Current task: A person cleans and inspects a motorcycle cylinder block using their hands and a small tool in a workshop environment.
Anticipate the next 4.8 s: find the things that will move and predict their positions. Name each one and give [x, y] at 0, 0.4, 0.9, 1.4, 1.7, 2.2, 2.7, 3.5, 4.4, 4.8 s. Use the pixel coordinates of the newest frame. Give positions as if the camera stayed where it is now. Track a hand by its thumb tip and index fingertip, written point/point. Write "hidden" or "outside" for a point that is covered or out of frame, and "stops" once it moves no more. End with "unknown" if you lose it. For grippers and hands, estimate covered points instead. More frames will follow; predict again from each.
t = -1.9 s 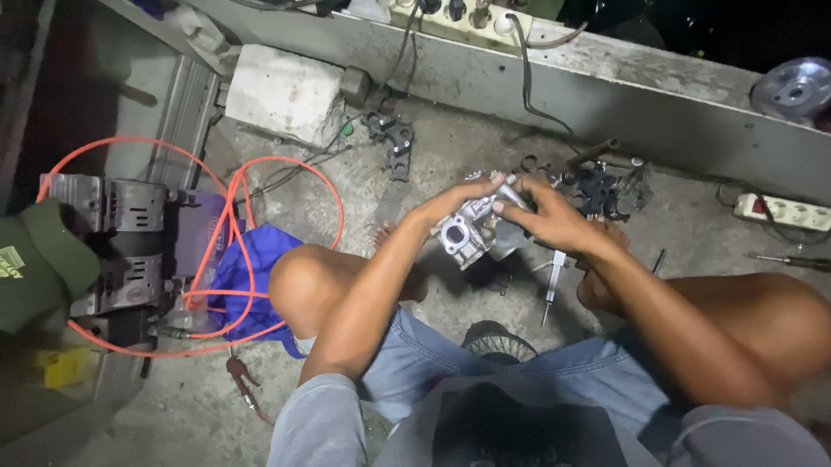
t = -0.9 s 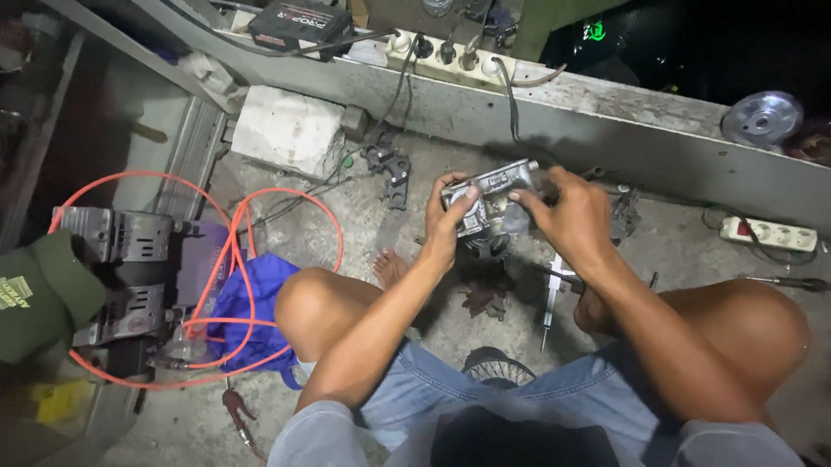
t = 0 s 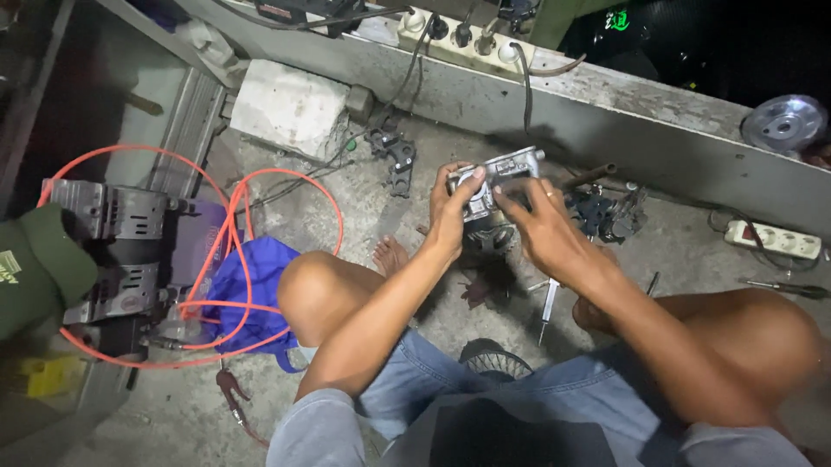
silver motorcycle cylinder block: [493, 193] [495, 191] [483, 188] [483, 188] [481, 184] [475, 183] [474, 185] [478, 186] [473, 185] [469, 183]
left hand: [485, 171]/[475, 165] [480, 171]/[472, 167] [472, 170]/[457, 168] [471, 169]/[453, 166] [472, 171]/[452, 164] [470, 171]/[446, 170] stops
right hand: [515, 217]/[494, 205] [529, 204]/[513, 186] [515, 215]/[483, 188] [517, 208]/[499, 184] [510, 215]/[490, 198] [505, 211]/[481, 191] [497, 221]/[485, 188] [507, 200]/[497, 180] [505, 197]/[498, 190] [509, 199]/[494, 183]

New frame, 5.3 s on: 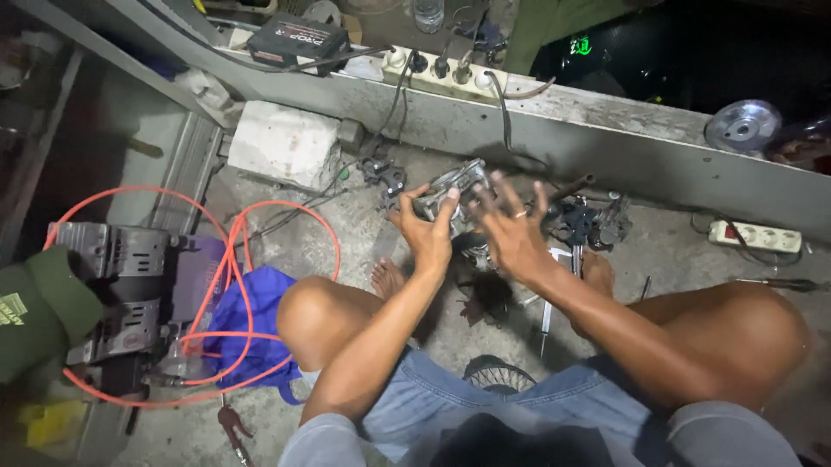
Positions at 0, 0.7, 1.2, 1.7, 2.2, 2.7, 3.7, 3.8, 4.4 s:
silver motorcycle cylinder block: [456, 201] [456, 198] [456, 197] [462, 196] [467, 197] [474, 207] [483, 213] stops
small gray sandpaper piece: hidden hidden hidden [526, 200] [499, 188] [510, 192] [513, 183] [517, 179] [524, 165]
left hand: [459, 193]/[429, 191] [457, 193]/[427, 189] [455, 192]/[427, 190] [447, 181]/[427, 179] [451, 186]/[431, 182] [472, 199]/[447, 191] [479, 200]/[458, 189] [484, 200]/[463, 190] [481, 201]/[463, 194]
right hand: [491, 224]/[469, 205] [505, 209]/[482, 194] [500, 207]/[479, 192] [520, 189]/[521, 184] [503, 201]/[519, 176] [499, 195]/[513, 166] [500, 190]/[518, 173] [510, 179]/[527, 172] [518, 169]/[528, 175]

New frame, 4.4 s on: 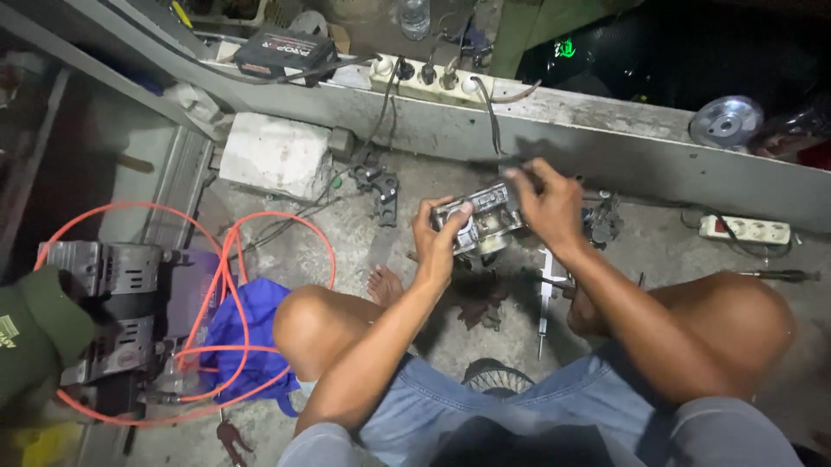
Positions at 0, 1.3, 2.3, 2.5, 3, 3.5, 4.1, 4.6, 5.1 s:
small gray sandpaper piece: [512, 170] [539, 184] [529, 190] [524, 191] [514, 192] [517, 198] [519, 189] [516, 191] [522, 187]
right hand: [506, 175]/[516, 180] [523, 187]/[541, 180] [517, 196]/[538, 193] [512, 200]/[532, 197] [505, 201]/[514, 180] [506, 211]/[515, 192] [506, 201]/[515, 198] [503, 203]/[513, 198] [512, 201]/[525, 206]

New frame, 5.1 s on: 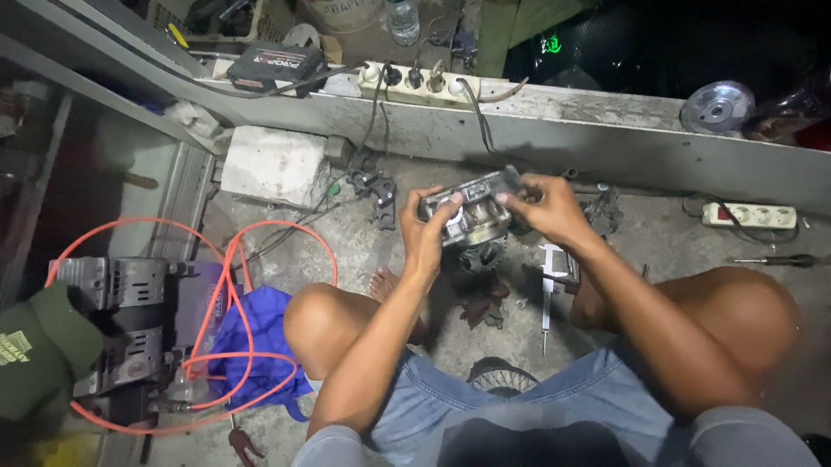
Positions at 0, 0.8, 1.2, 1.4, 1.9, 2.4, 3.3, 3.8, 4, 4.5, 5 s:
silver motorcycle cylinder block: [469, 208] [470, 206] [468, 208] [473, 209] [471, 202] [466, 208] [463, 224] [464, 225] [466, 226] stops
left hand: [468, 197]/[449, 191] [467, 201]/[451, 187] [452, 201]/[437, 187] [464, 207]/[448, 192] [463, 203]/[444, 193] [441, 190]/[434, 186] [457, 195]/[449, 202] [465, 197]/[455, 206] [459, 200]/[448, 208] [458, 199]/[452, 210] [471, 201]/[458, 212]
right hand: [501, 197]/[514, 202] [503, 188]/[517, 183] [503, 200]/[517, 192] [505, 188]/[520, 187] [492, 184]/[513, 182] [508, 183]/[507, 180] [479, 204]/[475, 195] [489, 208]/[478, 202] [494, 205]/[483, 202] [488, 208]/[484, 213] [495, 205]/[499, 219]

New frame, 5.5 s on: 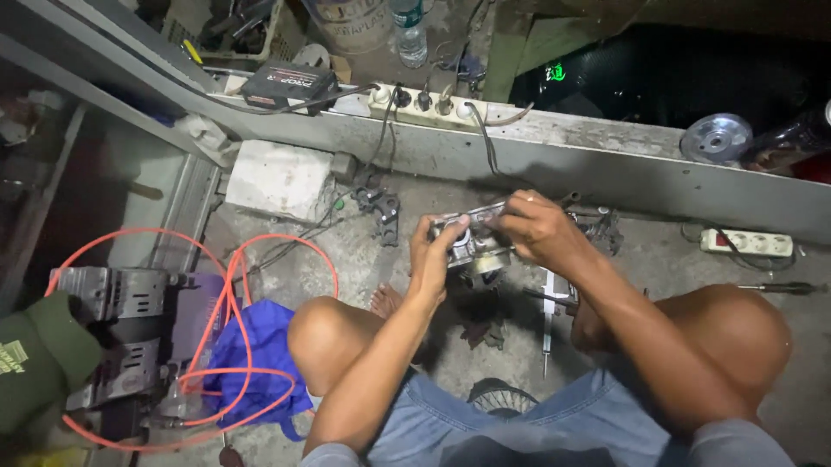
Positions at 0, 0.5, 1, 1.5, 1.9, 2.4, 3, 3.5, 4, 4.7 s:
silver motorcycle cylinder block: [473, 239] [476, 248] [482, 252] [484, 255] [482, 253] [483, 257] [484, 262] [479, 233] [474, 209] [465, 197]
left hand: [469, 217]/[456, 224] [478, 228]/[461, 227] [482, 231]/[462, 224] [490, 240]/[466, 230] [490, 236]/[468, 226] [495, 246]/[470, 229] [495, 249]/[476, 231] [422, 187]/[423, 175] [483, 186]/[436, 182] [478, 183]/[422, 187]
right hand: [505, 224]/[502, 233] [511, 229]/[504, 237] [520, 230]/[508, 236] [523, 238]/[503, 233] [522, 236]/[500, 232] [506, 250]/[488, 232] [501, 254]/[500, 232] [503, 222]/[498, 223] [487, 209]/[483, 200] [497, 190]/[503, 187]

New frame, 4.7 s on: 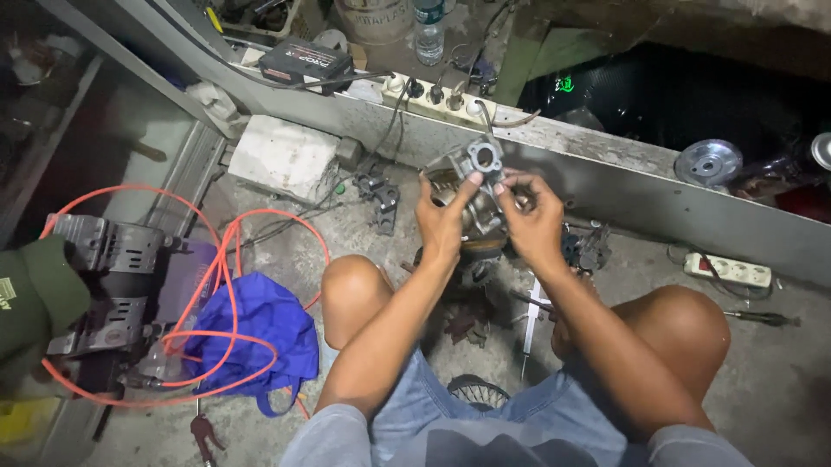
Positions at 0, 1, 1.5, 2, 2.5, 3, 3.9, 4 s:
left hand: [482, 175]/[427, 177] [497, 173]/[439, 166] [501, 180]/[445, 170] [494, 173]/[437, 167] [475, 174]/[420, 170] [489, 180]/[435, 172] [482, 174]/[424, 169] [492, 177]/[433, 167]
right hand: [499, 186]/[505, 184] [508, 195]/[521, 194] [505, 190]/[519, 190] [505, 184]/[527, 174] [514, 191]/[524, 187] [509, 191]/[516, 191] stops

